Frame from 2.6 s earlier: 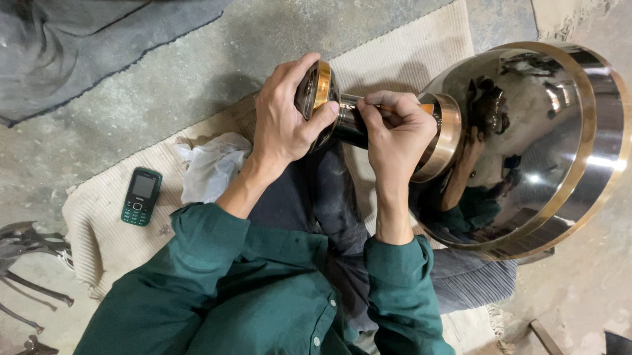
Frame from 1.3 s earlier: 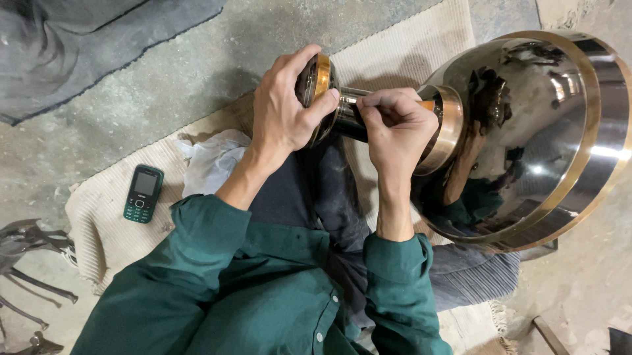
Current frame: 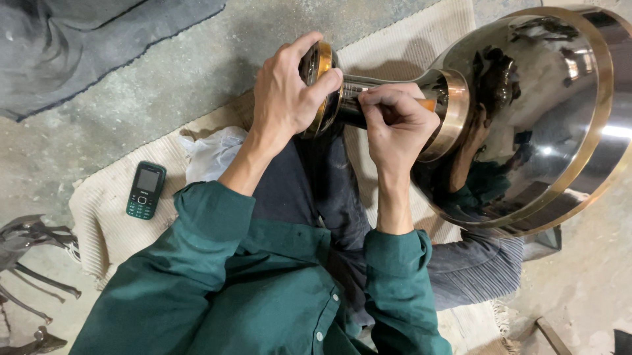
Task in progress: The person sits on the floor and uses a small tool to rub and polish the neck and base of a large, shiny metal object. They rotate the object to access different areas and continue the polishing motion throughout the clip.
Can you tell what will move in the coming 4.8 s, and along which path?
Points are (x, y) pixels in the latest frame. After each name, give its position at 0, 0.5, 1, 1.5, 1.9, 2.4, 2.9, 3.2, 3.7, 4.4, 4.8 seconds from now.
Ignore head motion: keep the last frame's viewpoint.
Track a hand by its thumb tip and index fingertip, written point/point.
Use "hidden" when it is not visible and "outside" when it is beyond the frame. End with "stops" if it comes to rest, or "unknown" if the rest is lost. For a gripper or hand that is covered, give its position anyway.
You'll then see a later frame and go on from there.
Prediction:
large shiny dark metal vase with gold bands: (499, 121) (493, 121) (493, 117) (492, 114) (493, 113) (493, 109) (493, 107) (494, 107) (492, 110) (499, 121) (503, 117)
small orange-handled tool: (423, 104) (415, 108) (413, 109) (410, 109) (408, 112) (404, 112) (403, 113) (401, 116) (398, 118) (420, 96) (425, 98)
left hand: (336, 76)/(313, 36) (333, 71)/(308, 32) (329, 69)/(305, 32) (324, 68)/(311, 54) (322, 65)/(313, 52) (321, 60)/(314, 48) (323, 55)/(310, 37) (326, 55)/(308, 33) (325, 62)/(316, 60) (332, 84)/(317, 31) (336, 82)/(318, 27)
right hand: (364, 97)/(369, 97) (357, 100)/(361, 103) (355, 99)/(359, 103) (352, 97)/(357, 102) (351, 101)/(354, 106) (346, 99)/(351, 105) (348, 101)/(349, 108) (350, 105)/(350, 113) (351, 109)/(351, 117) (359, 92)/(366, 90) (364, 85)/(370, 87)

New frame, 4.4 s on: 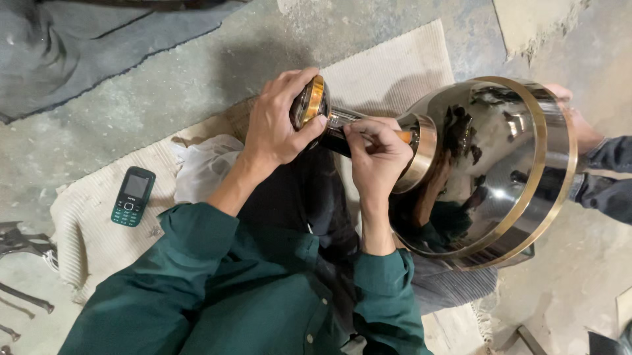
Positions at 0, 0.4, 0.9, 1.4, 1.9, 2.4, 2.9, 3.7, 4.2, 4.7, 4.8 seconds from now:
large shiny dark metal vase with gold bands: (466, 165) (470, 161) (474, 164) (473, 162) (470, 161) (468, 159) (466, 156) (466, 151) (468, 148) stops
small orange-handled tool: (401, 136) (405, 138) (407, 141) (407, 140) (404, 142) (402, 142) (401, 145) (399, 143) (399, 145) (444, 187) (511, 261)
left hand: (324, 120)/(313, 72) (327, 118)/(314, 68) (330, 118)/(316, 70) (329, 115)/(314, 70) (326, 110)/(311, 75) (326, 108)/(313, 78) (328, 101)/(317, 90) (326, 93)/(311, 79) (324, 94)/(312, 85) (327, 90)/(312, 74) (324, 99)/(310, 72)
right hand: (347, 127)/(354, 126) (352, 122)/(357, 124) (353, 126)/(357, 131) (353, 126)/(358, 130) (351, 125)/(356, 130) (353, 127)/(356, 133) (351, 128)/(354, 134) (349, 130)/(352, 135) (348, 128)/(353, 136) (386, 166)/(391, 165) (464, 216)/(472, 214)

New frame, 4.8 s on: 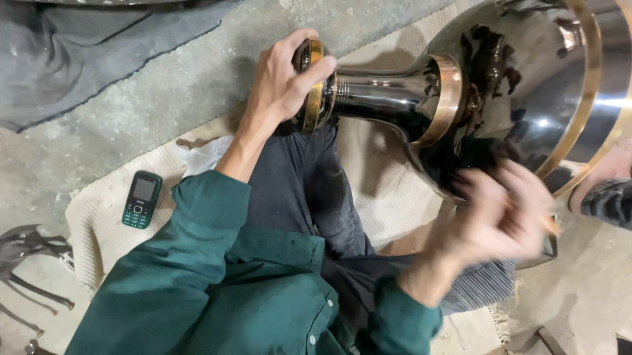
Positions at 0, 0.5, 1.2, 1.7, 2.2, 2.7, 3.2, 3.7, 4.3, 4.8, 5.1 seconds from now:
large shiny dark metal vase with gold bands: (492, 105) (495, 102) (511, 106) (494, 90) (493, 91) (498, 92) (500, 91) (503, 89) (504, 86) (496, 84) (495, 82)
small orange-handled tool: (541, 221) (573, 225) (455, 123) (388, 72) (414, 68) (417, 73) (418, 77) (420, 83) (418, 83) (413, 85) (413, 83)
left hand: (330, 66)/(312, 39) (326, 78)/(313, 47) (327, 81)/(309, 36) (324, 76)/(297, 30) (322, 77)/(298, 33) (322, 80)/(300, 33) (319, 79)/(301, 36) (322, 71)/(301, 30) (321, 66)/(297, 25) (318, 62)/(298, 26) (315, 59)/(301, 36)
right hand: (487, 178)/(496, 175) (553, 199)/(530, 212) (414, 120)/(450, 81) (355, 74)/(364, 58) (354, 73)/(358, 72) (357, 79)/(358, 77) (357, 83)/(359, 83) (359, 85)/(363, 84) (359, 85)/(361, 86) (354, 85)/(358, 86) (352, 83)/(357, 86)

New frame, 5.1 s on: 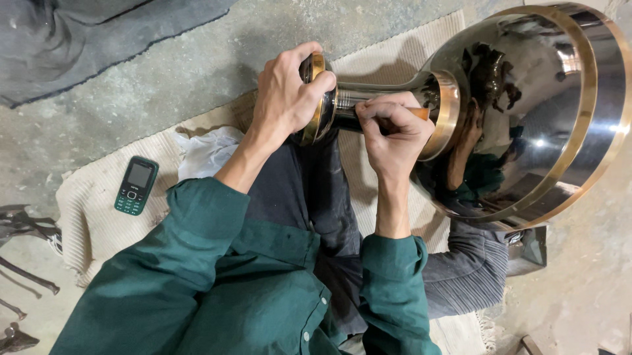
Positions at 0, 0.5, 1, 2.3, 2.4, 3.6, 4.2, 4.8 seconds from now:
large shiny dark metal vase with gold bands: (494, 117) (496, 119) (495, 119) (492, 143) (486, 146) (488, 113) (488, 116) (493, 114)
small orange-handled tool: (417, 112) (418, 117) (418, 117) (616, 227) (593, 212) (416, 96) stops
left hand: (326, 82)/(314, 59) (335, 75)/(320, 48) (329, 76)/(321, 67) (336, 88)/(326, 66) (337, 93)/(318, 61) (329, 88)/(315, 42) (327, 86)/(315, 44) (331, 80)/(319, 40)
right hand: (359, 107)/(364, 111) (362, 108)/(368, 114) (360, 109)/(365, 114) (574, 199)/(561, 216) (614, 173)/(609, 180) (360, 93)/(365, 86) (360, 96)/(365, 96) (364, 94)/(368, 96)

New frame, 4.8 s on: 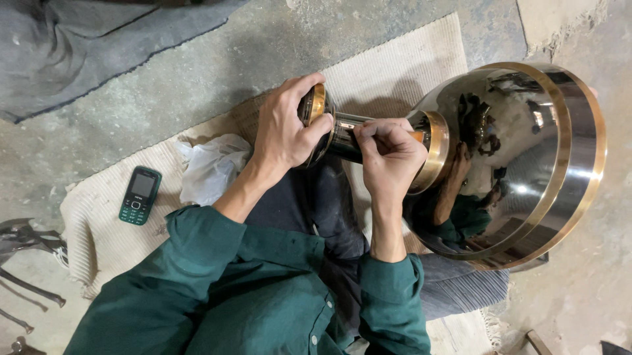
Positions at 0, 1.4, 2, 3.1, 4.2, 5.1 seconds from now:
large shiny dark metal vase with gold bands: (484, 161) (492, 153) (489, 150) (491, 148) (505, 148) (490, 174)
small orange-handled tool: (414, 135) (418, 137) (416, 137) (414, 146) (532, 271) (397, 137)
left hand: (328, 117)/(319, 76) (332, 105)/(325, 76) (332, 98)/(327, 81) (339, 88)/(333, 73) (347, 108)/(336, 66) (338, 112)/(324, 72)
right hand: (361, 128)/(364, 131) (364, 127)/(369, 131) (361, 129)/(367, 135) (362, 131)/(365, 138) (517, 246)/(491, 257) (367, 131)/(388, 109)

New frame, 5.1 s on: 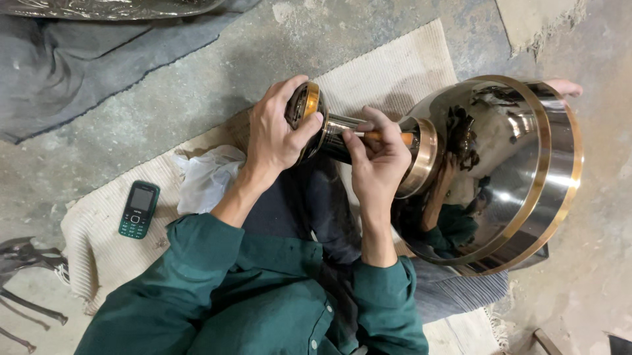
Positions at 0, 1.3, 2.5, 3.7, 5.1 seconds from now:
large shiny dark metal vase with gold bands: (467, 168) (470, 160) (470, 155) (473, 153) (476, 144)
small orange-handled tool: (377, 136) (405, 131) (402, 133) (402, 138) (401, 142)
left hand: (317, 114)/(302, 76) (320, 118)/(300, 73) (319, 109)/(298, 72) (322, 101)/(298, 67) (325, 90)/(303, 60)
right hand: (348, 132)/(366, 109) (350, 122)/(355, 126) (347, 126)/(353, 132) (349, 125)/(353, 132) (349, 130)/(354, 139)

